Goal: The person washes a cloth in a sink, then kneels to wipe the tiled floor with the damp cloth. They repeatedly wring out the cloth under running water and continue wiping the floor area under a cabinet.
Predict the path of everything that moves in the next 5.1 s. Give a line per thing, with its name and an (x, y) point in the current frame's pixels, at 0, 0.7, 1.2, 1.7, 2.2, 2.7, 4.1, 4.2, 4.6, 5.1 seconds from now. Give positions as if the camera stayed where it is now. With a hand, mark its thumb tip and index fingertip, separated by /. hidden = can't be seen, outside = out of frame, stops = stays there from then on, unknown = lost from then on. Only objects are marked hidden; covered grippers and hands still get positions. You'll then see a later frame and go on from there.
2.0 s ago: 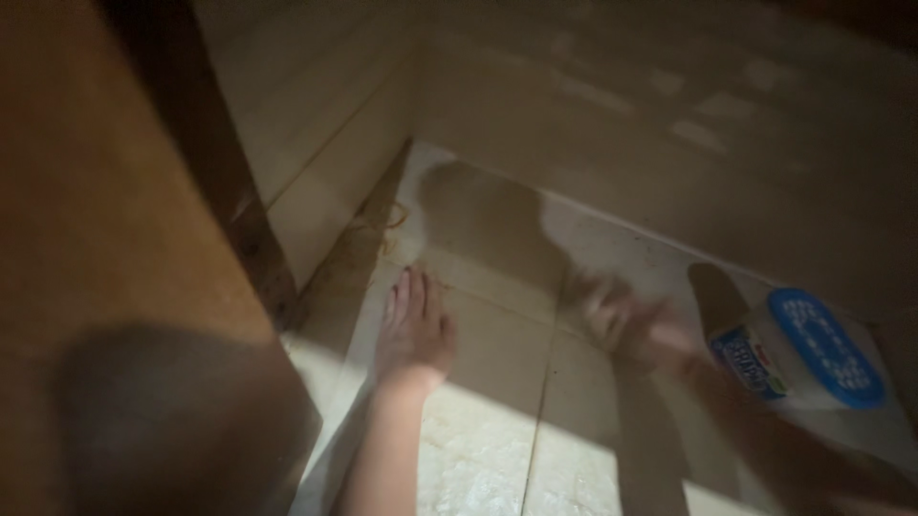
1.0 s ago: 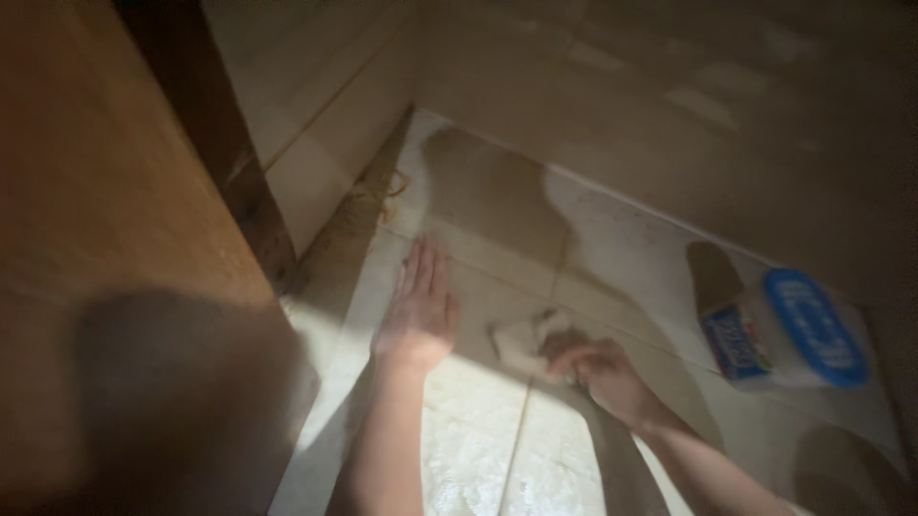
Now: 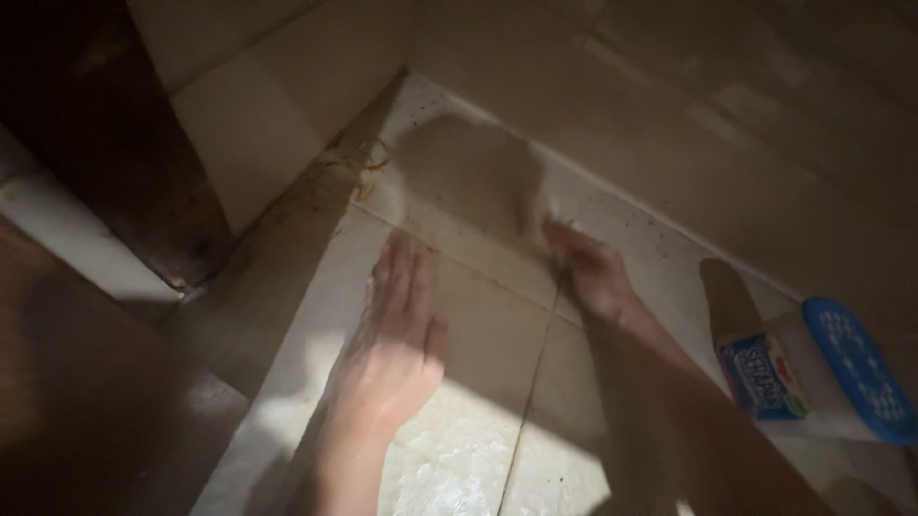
white cleaning cloth: (542, 218) (668, 207) (709, 245) (546, 226) (546, 348) (602, 388) (670, 446) (671, 444) (675, 437) (681, 428)
plastic tub with blue perforated lid: (818, 373) (818, 373) (818, 373) (818, 373) (818, 373) (818, 373) hidden hidden hidden (511, 234)
left hand: (433, 315)/(410, 247) (430, 301)/(416, 238) (425, 306)/(408, 243) (415, 328)/(402, 263) (397, 360)/(391, 304) (391, 450)/(387, 369) outside outside/(858, 503) (860, 481)/(867, 454) (527, 268)/(546, 245)
right hand: (566, 245)/(552, 236) (647, 242)/(666, 217) (667, 243)/(670, 254) (555, 266)/(545, 246) (544, 404)/(533, 349) (591, 462)/(585, 421) (647, 494)/(660, 462) (636, 494)/(643, 462) (626, 505)/(622, 485) (672, 502)/(675, 448)

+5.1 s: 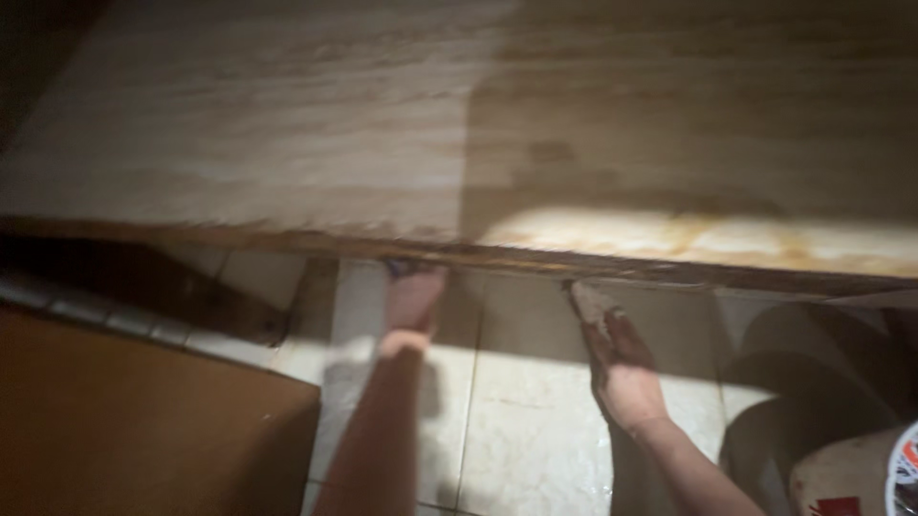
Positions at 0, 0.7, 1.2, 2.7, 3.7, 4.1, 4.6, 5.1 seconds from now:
white cleaning cloth: (588, 305) (569, 304) (592, 278) (526, 242) hidden hidden hidden hidden
plastic tub with blue perforated lid: (406, 269) (290, 269) (321, 268) stops
left hand: (427, 285)/(432, 258) (305, 310)/(317, 276) (486, 328)/(477, 296) (500, 318)/(478, 287) (498, 315)/(488, 294) (506, 314)/(493, 290) (506, 317)/(495, 292) (504, 310)/(490, 283)
right hand: (604, 354)/(588, 321) (587, 351)/(565, 320) (611, 302)/(607, 288) (553, 254)/(545, 258) (594, 297)/(577, 283) (723, 297)/(714, 281) (622, 318)/(616, 298) (811, 284)/(829, 269)

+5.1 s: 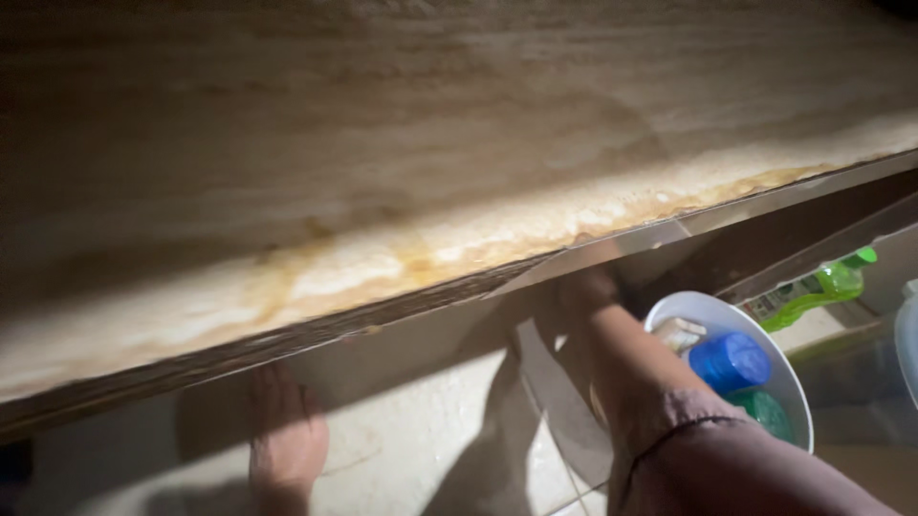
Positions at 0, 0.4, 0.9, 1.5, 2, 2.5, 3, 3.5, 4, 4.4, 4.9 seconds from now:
white cleaning cloth: hidden (521, 315) (554, 233) (376, 283) (363, 281) (335, 272) (308, 262) (360, 428) (437, 350) (316, 477) (244, 446)
left hand: (310, 390)/(282, 359) (313, 397)/(289, 368) (303, 405)/(281, 372) (300, 403)/(273, 370) (252, 409)/(222, 375) (237, 399)/(202, 365) (215, 402)/(181, 370) (227, 453)/(219, 428) outside outside/(149, 513) outside
right hand: (594, 267)/(602, 251) (477, 338)/(496, 323) (528, 238)/(546, 225) (375, 306)/(364, 285) (366, 296)/(364, 271) (388, 210)/(384, 202) (310, 259)/(294, 257) (387, 411)/(362, 411) (450, 379)/(437, 361) (358, 494)/(312, 486) (311, 495)/(260, 471)

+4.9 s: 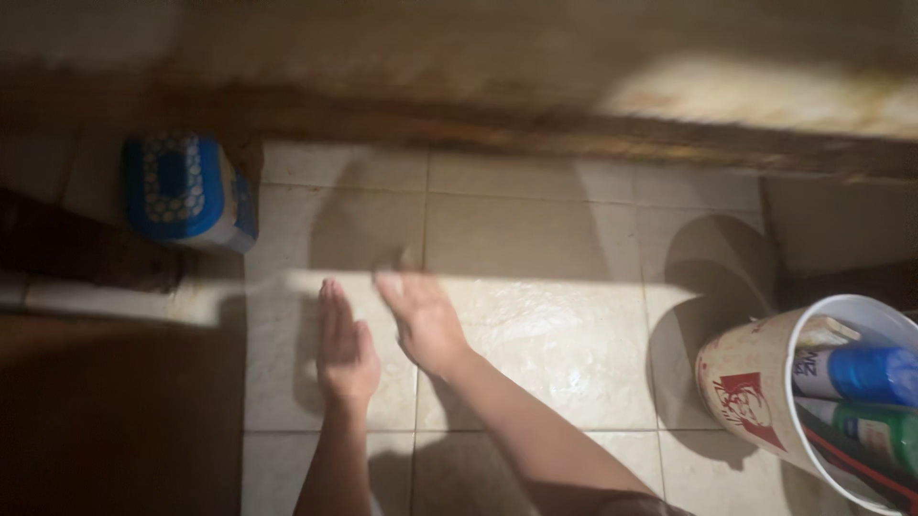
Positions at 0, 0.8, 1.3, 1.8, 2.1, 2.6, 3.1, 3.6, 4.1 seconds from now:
white cleaning cloth: (393, 268) (498, 355) (596, 351) (588, 310) (567, 293) (506, 297) (531, 220) (225, 303) (452, 354)
plastic tub with blue perforated lid: (188, 192) (188, 192) (188, 192) (188, 192) (188, 192) (188, 192) (188, 192) (188, 192) (218, 198)
left hand: (357, 323)/(333, 290) (388, 314)/(372, 287) (560, 319)/(576, 310) (555, 283)/(551, 257) (491, 271)/(489, 247) (304, 370)/(294, 345) (256, 382)/(235, 348) (234, 382)/(204, 345) (282, 236)/(280, 207)
right hand: (426, 320)/(399, 289) (531, 364)/(508, 339) (633, 340)/(605, 313) (642, 320)/(663, 281) (582, 317)/(576, 303) (501, 340)/(486, 297) (502, 247)/(509, 249) (253, 346)/(225, 332) (485, 380)/(449, 362)

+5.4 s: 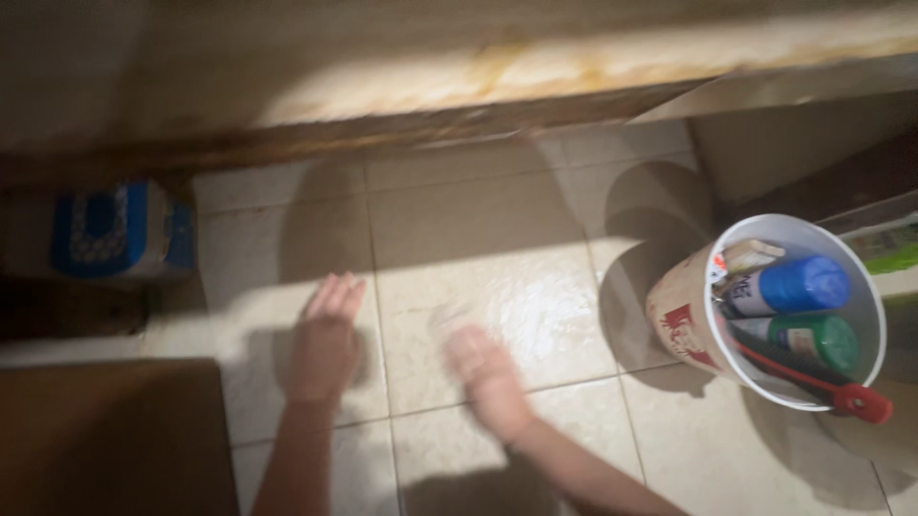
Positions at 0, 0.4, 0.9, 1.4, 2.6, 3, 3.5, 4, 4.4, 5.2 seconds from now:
white cleaning cloth: (458, 330) (555, 233) (507, 293) (509, 317) (461, 341) (363, 313) (348, 290) (362, 288) (366, 280) hidden
KFC bucket of cleaning supplies: (772, 312) (772, 312) (753, 326) (520, 227) (332, 223) (262, 199) hidden hidden hidden hidden
left hand: (343, 320)/(360, 283) (393, 310)/(405, 284) (640, 291)/(641, 273) (422, 242)/(413, 220) (279, 274)/(273, 246) (219, 153)/(214, 161) (154, 129)/(136, 127) (264, 138)/(260, 134) (300, 163)/(291, 148) (429, 306)/(410, 281)
right hand: (483, 366)/(451, 331) (544, 267)/(534, 240) (510, 330)/(501, 297) (520, 352)/(506, 319) (479, 368)/(459, 353) (388, 341)/(358, 334) (376, 315)/(335, 305) (383, 309)/(346, 299) (391, 312)/(352, 297) (617, 196)/(608, 178)

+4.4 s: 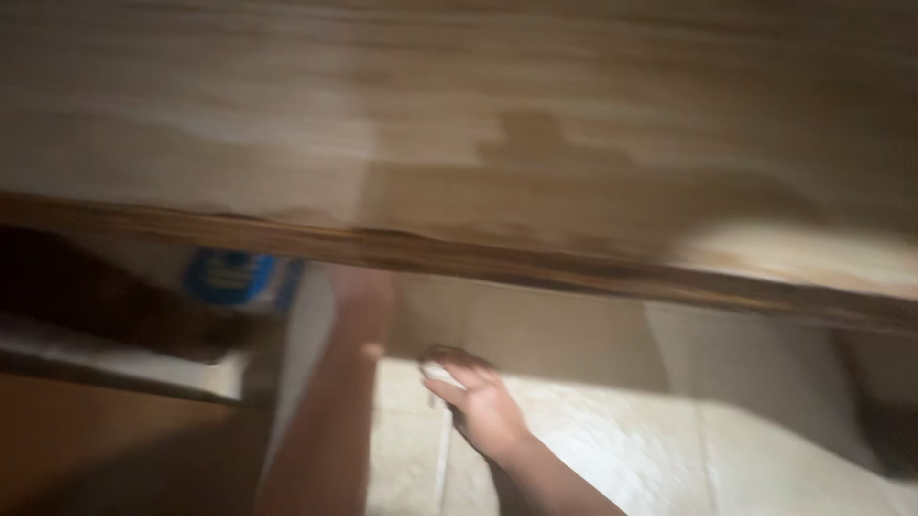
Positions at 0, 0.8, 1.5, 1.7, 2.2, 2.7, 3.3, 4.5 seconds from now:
white cleaning cloth: (440, 371) hidden hidden (813, 382) (822, 371) (608, 416) (614, 440) (538, 382)
left hand: (408, 257)/(402, 243) (498, 411)/(482, 381) (506, 423)/(480, 372) (498, 418)/(480, 412) outside/(481, 504) outside/(451, 486) outside/(447, 477) (450, 505)/(415, 469)
right hand: (458, 410)/(425, 386) (704, 329)/(695, 310) (829, 366)/(837, 330) (782, 416)/(810, 379) (817, 402)/(821, 367) (646, 462)/(622, 434) (642, 454)/(623, 439) (553, 387)/(533, 394)

